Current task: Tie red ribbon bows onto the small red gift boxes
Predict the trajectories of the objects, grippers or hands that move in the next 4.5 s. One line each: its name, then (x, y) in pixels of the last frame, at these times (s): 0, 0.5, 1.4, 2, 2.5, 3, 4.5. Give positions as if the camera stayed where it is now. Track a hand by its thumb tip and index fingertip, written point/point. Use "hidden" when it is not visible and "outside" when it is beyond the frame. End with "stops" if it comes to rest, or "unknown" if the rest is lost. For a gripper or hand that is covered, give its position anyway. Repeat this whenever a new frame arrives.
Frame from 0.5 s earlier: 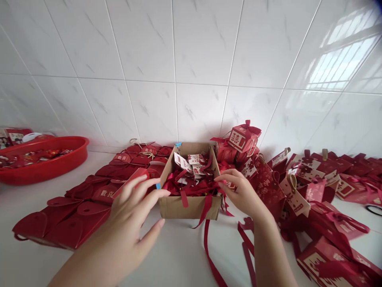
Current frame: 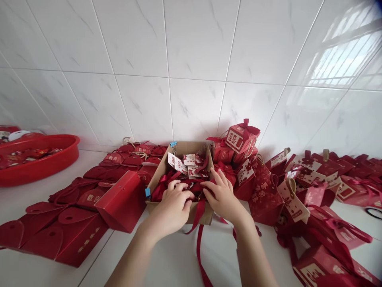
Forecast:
red triangular gift box: (122, 201) (122, 201) (122, 201) (122, 201) (122, 201) (121, 207) (187, 227)
white illustrated card tag: hidden hidden (177, 160) (166, 155) (186, 273) (208, 236) (192, 226)
gold strap handle: hidden hidden (272, 165) (233, 211) (225, 237) (225, 237) hidden
left hand: (191, 199)/(196, 201) (190, 203)/(194, 205) (181, 164)/(175, 167) (145, 161)/(140, 164) (158, 251)/(149, 266) (110, 206)/(96, 195) (160, 192)/(164, 194)
right hand: (205, 189)/(200, 188) (203, 197)/(200, 202) (278, 167)/(272, 169) (234, 205)/(235, 211) (223, 224)/(213, 214) (213, 230)/(209, 228) (214, 206)/(213, 208)

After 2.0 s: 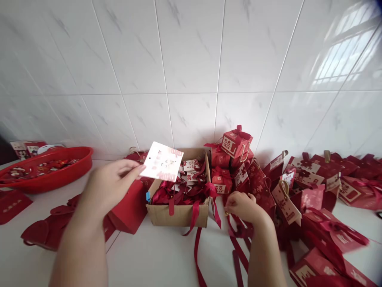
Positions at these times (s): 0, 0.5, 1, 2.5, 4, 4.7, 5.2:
red triangular gift box: (128, 209) (128, 209) (125, 208) (173, 222) (171, 239) (172, 242) (171, 252)
white illustrated card tag: (162, 162) (174, 262) (190, 229) (175, 220) (178, 221) (173, 225) (174, 233)
gold strap handle: (227, 213) (212, 234) (212, 234) hidden hidden hidden hidden
left hand: (143, 168)/(140, 171) (151, 243)/(144, 255) (116, 206)/(106, 198) (151, 193)/(156, 195) (151, 197)/(158, 186) (162, 203)/(164, 200) (160, 209)/(159, 196)
right hand: (227, 207)/(228, 213) (204, 221)/(199, 212) (194, 224)/(191, 223) (193, 203)/(193, 206) (184, 203)/(189, 199) (178, 208)/(189, 197) (178, 215)/(188, 208)

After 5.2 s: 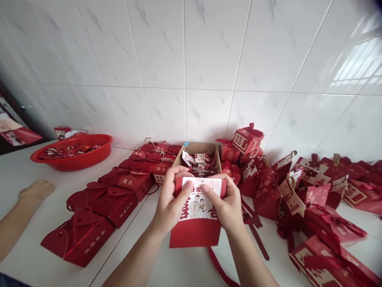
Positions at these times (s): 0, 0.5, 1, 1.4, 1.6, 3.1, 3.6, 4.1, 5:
red triangular gift box: (197, 214) (188, 216) (190, 233) (187, 238) (188, 244) (192, 257) (187, 266) outside (188, 279)
white illustrated card tag: (200, 199) (189, 207) (191, 224) (191, 228) (193, 233) (193, 245) (190, 256) outside (191, 264)
gold strap handle: hidden hidden hidden (223, 227) (208, 225) (201, 258) outside outside outside
left hand: (190, 181)/(187, 172) (182, 199)/(178, 200) (184, 211)/(182, 213) (185, 214)/(181, 217) (188, 220)/(183, 224) (196, 233)/(193, 230) (196, 275)/(200, 286) outside (192, 268)/(191, 256)
right hand: (203, 187)/(209, 184) (213, 202)/(209, 194) (227, 218)/(224, 218) (222, 216)/(224, 215) (206, 227)/(209, 226) (200, 243)/(202, 245) outside outside outside

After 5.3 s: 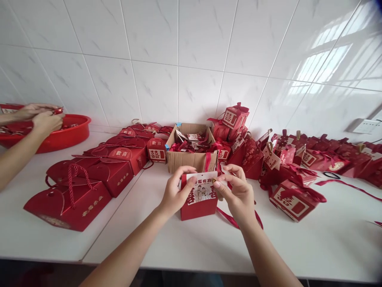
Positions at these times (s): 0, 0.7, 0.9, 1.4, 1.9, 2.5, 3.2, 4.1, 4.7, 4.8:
white illustrated card tag: (202, 188) (200, 190) (200, 191) (201, 194) (200, 198) (194, 198) (195, 200) (200, 204) stops
gold strap handle: (217, 187) (204, 183) (204, 184) (203, 192) (202, 197) (204, 201) (221, 208) (223, 194) (218, 191) (220, 193)
left hand: (196, 177)/(194, 171) (197, 181)/(195, 180) (197, 183)/(196, 182) (195, 192)/(197, 191) (202, 199)/(196, 198) (197, 193)/(192, 192) (198, 197)/(192, 195) (198, 204)/(193, 200) stops
right hand: (215, 183)/(215, 184) (205, 183)/(204, 183) (206, 184)/(206, 184) (205, 194)/(212, 190) (204, 198)/(213, 202) (205, 212)/(206, 211) (242, 217)/(250, 215) (241, 181)/(251, 184) (205, 185)/(203, 181) (204, 189)/(203, 184)

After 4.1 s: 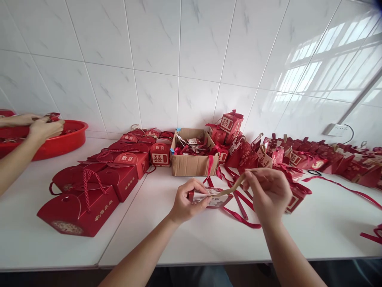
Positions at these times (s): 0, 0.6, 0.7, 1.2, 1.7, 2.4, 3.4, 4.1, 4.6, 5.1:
gold strap handle: (233, 187) (227, 186) (229, 188) (226, 190) (227, 190) (227, 190) (226, 197) stops
left hand: (210, 199)/(205, 196) (211, 199)/(206, 197) (211, 199)/(206, 197) (210, 200)/(197, 193) (210, 200)/(197, 192) (211, 201)/(205, 195) (213, 202)/(211, 196) stops
right hand: (247, 176)/(256, 177) (215, 182)/(212, 179) (215, 185)/(213, 182) (217, 190)/(210, 189) (218, 189)/(211, 189) (220, 190)/(213, 191) (218, 195)/(212, 196) (213, 201)/(216, 195) (214, 198)/(216, 197) (214, 196)/(216, 197)

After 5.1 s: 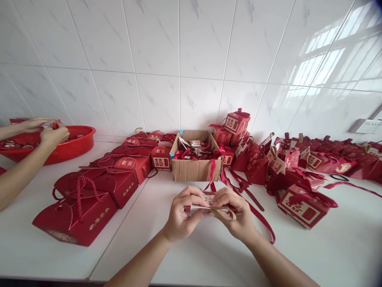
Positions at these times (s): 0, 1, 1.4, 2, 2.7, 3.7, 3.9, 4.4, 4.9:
red triangular gift box: (209, 206) (214, 196) (262, 168) (257, 168) (269, 170) (269, 159) (268, 155) (265, 148) (265, 148)
white illustrated card tag: (208, 208) (214, 190) (266, 158) (262, 161) (271, 163) (268, 148) (267, 146) (261, 141) (261, 141)
gold strap handle: (226, 214) (220, 172) (280, 150) (273, 150) (282, 155) hidden hidden hidden hidden
left hand: (209, 210)/(209, 209) (205, 199)/(197, 179) (208, 207)/(202, 189) (208, 212)/(205, 192) (208, 212)/(205, 193) (203, 210)/(204, 192) (203, 210)/(204, 192) (199, 204)/(201, 189) (201, 204)/(202, 189)
right hand: (212, 210)/(215, 211) (216, 201)/(223, 181) (258, 170)/(273, 164) (255, 173)/(264, 170) (265, 173)/(277, 170) (260, 169)/(272, 167) (259, 168)/(263, 166) (248, 163)/(254, 158) (247, 160)/(253, 159)

